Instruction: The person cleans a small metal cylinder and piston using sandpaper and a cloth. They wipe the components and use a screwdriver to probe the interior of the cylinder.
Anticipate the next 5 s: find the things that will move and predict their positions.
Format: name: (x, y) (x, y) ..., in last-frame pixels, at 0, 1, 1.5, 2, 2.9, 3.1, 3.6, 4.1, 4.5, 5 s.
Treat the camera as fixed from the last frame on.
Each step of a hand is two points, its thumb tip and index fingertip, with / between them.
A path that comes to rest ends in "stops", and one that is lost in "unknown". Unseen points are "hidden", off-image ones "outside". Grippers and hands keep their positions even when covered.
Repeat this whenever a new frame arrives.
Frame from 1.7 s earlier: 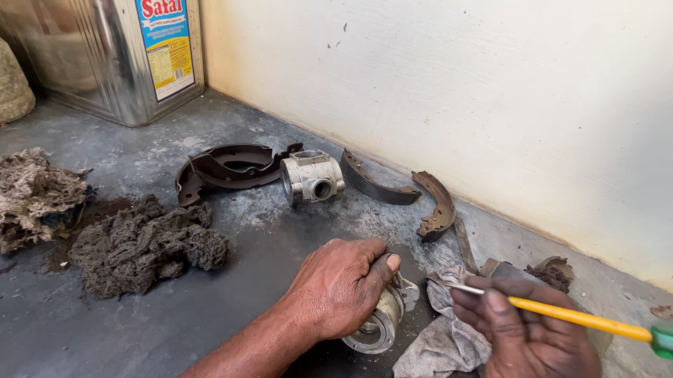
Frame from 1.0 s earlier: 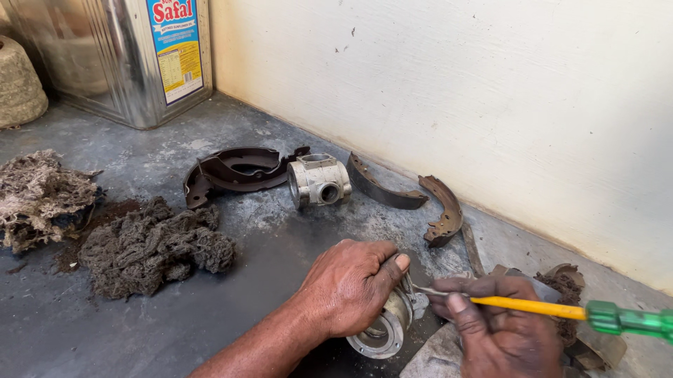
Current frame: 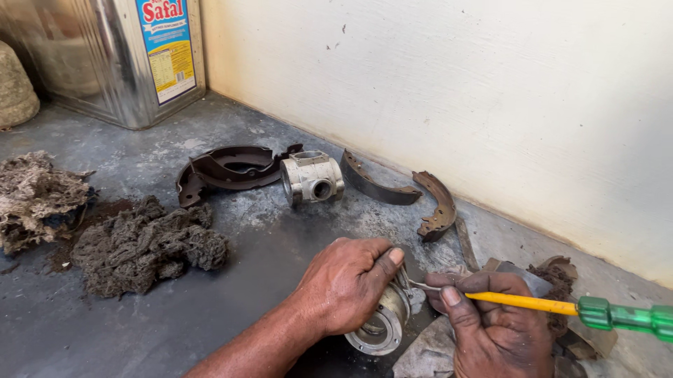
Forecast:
flanged metal cylinder housing: (385, 317) (392, 316) (390, 317) (392, 319) (395, 338) (395, 328) (380, 308) (360, 283) (380, 315) (387, 335)
green and yellow screwdriver: (557, 307) (588, 310) (563, 309) (570, 316) (539, 287) (581, 278) (497, 281) (367, 245) stops
grey wiping cloth: (429, 352) (429, 352) (429, 352) (429, 352) (429, 352) (429, 352) (429, 352) (429, 352) (457, 322) (464, 345)
left hand: (403, 252)/(379, 277) (406, 249)/(384, 278) (408, 253)/(384, 279) (411, 256)/(387, 281) (427, 276)/(399, 294) (419, 262)/(392, 286) (396, 247)/(381, 278) (374, 217)/(363, 248) (406, 256)/(374, 283) (425, 273)/(398, 290)
right hand: (454, 290)/(464, 286) (483, 294)/(499, 283) (465, 293)/(480, 280) (467, 293)/(477, 287) (447, 303)/(451, 300) (502, 308)/(507, 298) (461, 318)/(465, 312) (386, 341)/(395, 342) (471, 322)/(476, 321) (417, 302)/(417, 294)

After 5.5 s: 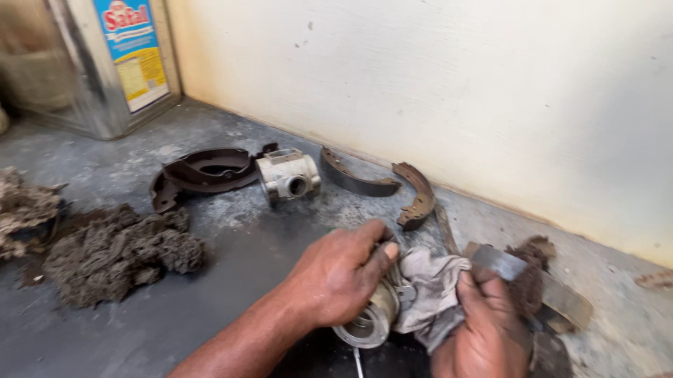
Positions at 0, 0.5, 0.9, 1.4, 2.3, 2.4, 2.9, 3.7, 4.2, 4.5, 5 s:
flanged metal cylinder housing: (373, 313) (372, 320) (417, 316) (397, 299) (395, 300) (393, 296) (378, 262) (382, 265) (388, 269) (419, 295) (387, 256)
grey wiping cloth: (429, 292) (423, 290) (485, 278) (484, 263) (468, 270) (461, 289) hidden hidden (433, 229) (466, 254) (487, 284)
left hand: (397, 246)/(382, 258) (399, 247)/(395, 233) (436, 366)/(417, 258) (410, 350)/(408, 266) (410, 353)/(410, 261) (413, 347)/(405, 260) (388, 253)/(377, 240) (404, 285)/(371, 247) (414, 281)/(376, 246) (447, 325)/(415, 265) (397, 265)/(373, 227)
right hand: (457, 276)/(450, 268) (402, 279)/(408, 263) (475, 275)/(458, 273) (450, 269)/(433, 257) (432, 269)/(412, 257) (441, 270)/(414, 261) (421, 275)/(426, 227) (413, 302)/(423, 241) (428, 278)/(418, 244) (464, 265)/(442, 247) (520, 273)/(480, 248)

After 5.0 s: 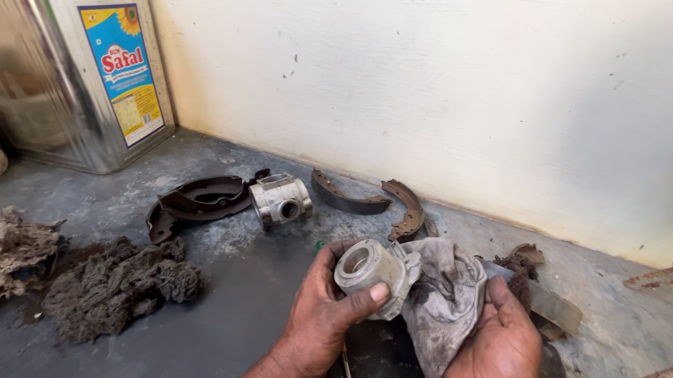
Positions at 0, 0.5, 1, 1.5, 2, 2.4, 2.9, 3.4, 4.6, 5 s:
flanged metal cylinder housing: (374, 275) (376, 275) (396, 301) (382, 278) (374, 281) (383, 276) (379, 302) (380, 262) (401, 275) (426, 293)
grey wiping cloth: (444, 299) (400, 320) (426, 317) (402, 312) (444, 311) (410, 316) (413, 312) (366, 302) (414, 291) (440, 320)
left hand: (382, 283)/(361, 247) (391, 282)/(360, 259) (408, 310)/(389, 277) (389, 283)/(374, 265) (359, 261)/(354, 249) (377, 273)/(361, 256) (371, 288)/(373, 267) (357, 259)/(368, 264) (386, 291)/(412, 292) (415, 342)/(414, 297)
right hand: (501, 283)/(464, 261) (397, 311)/(415, 288) (460, 274)/(426, 269) (406, 298)/(405, 274) (492, 281)/(456, 260) (416, 290)/(410, 269) (434, 281)/(410, 272) (390, 306)/(392, 280) (433, 286)/(427, 272) (467, 289)/(454, 276)

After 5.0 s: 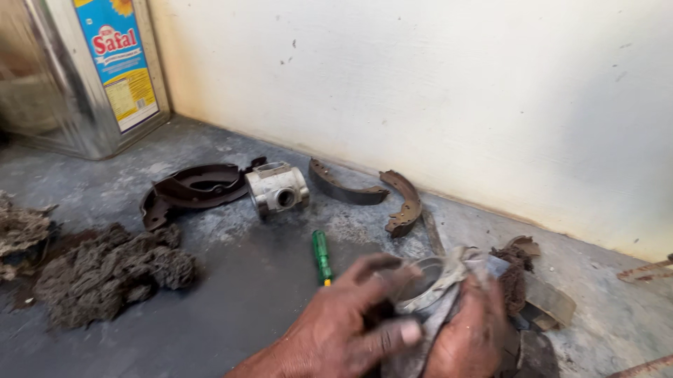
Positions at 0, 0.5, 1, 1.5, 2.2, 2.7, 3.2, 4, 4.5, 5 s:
flanged metal cylinder housing: (423, 283) (377, 288) (398, 299) (380, 275) (380, 261) (388, 310) (351, 283) (360, 285) (331, 264) (337, 271)
grey wiping cloth: (436, 310) (385, 307) (404, 318) (403, 290) (388, 305) (422, 323) (485, 300) (480, 313) (443, 305) (449, 294)
left hand: (411, 331)/(411, 287) (363, 254)/(406, 291) (407, 325)/(395, 254) (385, 281)/(383, 240) (363, 259)/(400, 253) (411, 354)/(399, 253) (321, 232)/(349, 224) (326, 231)/(359, 234) (308, 220)/(342, 245) (317, 225)/(342, 251)
right hand: (464, 280)/(451, 267) (388, 299)/(396, 278) (410, 283)/(414, 267) (405, 293)/(402, 272) (387, 306)/(398, 274) (436, 267)/(412, 264) (518, 257)/(509, 251) (361, 318)/(383, 253) (446, 302)/(451, 279) (492, 274)/(493, 272)

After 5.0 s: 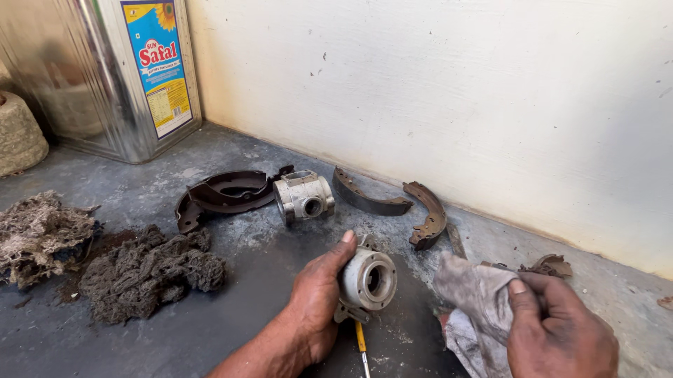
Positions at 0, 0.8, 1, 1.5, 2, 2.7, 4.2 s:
flanged metal cylinder housing: (366, 280) (370, 285) (370, 281) (377, 299) (415, 276) (408, 286) (417, 275)
grey wiping cloth: (478, 310) (403, 274) (412, 275) (408, 291) (415, 326) (422, 327) (404, 346)
left hand: (347, 234)/(370, 260) (365, 237)/(384, 268) (374, 247)/(375, 248) (378, 246)/(385, 285) (432, 357)/(410, 247) (405, 259)/(422, 285) (411, 283)/(386, 256)
right hand: (524, 293)/(525, 290) (383, 328)/(391, 298) (383, 326)/(389, 308) (368, 346)/(393, 320) (460, 289)/(436, 272) (412, 329)/(420, 310) (422, 303)/(416, 288)

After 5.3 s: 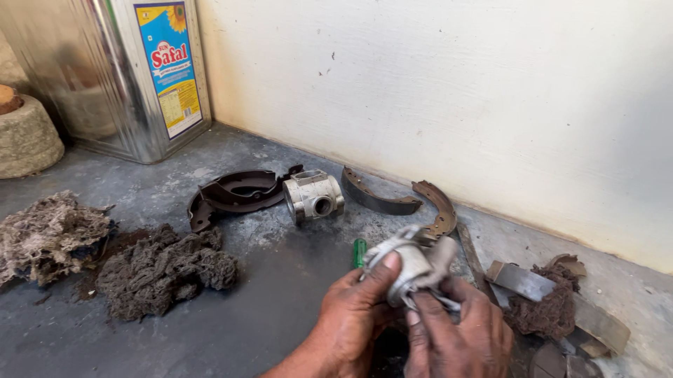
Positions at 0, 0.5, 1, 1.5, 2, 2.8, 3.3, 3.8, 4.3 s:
flanged metal cylinder housing: (401, 267) (431, 295) (427, 320) (415, 316) stops
grey wiping cloth: (433, 273) (508, 327) (499, 333) (546, 333) (561, 323) (518, 349) (503, 355) stops
reddish-brown sandpaper piece: hidden (449, 303) (449, 303) (449, 303) (449, 303) (478, 322) (458, 315) (502, 290) (461, 341)
left hand: (388, 260)/(403, 267) (432, 339)/(377, 214) (418, 367)/(398, 247) (392, 366)/(371, 247) (391, 287)/(364, 241) (392, 362)/(385, 266) (384, 364)/(381, 259) (408, 374)/(382, 257) (426, 373)/(391, 257)
right hand: (415, 322)/(418, 300) (526, 321)/(526, 308) (519, 307)/(529, 298) (622, 312)/(616, 308) (543, 327)/(572, 299) (515, 344)/(505, 314) (499, 318)/(494, 299) (519, 288)/(527, 290) (450, 320)/(451, 305)

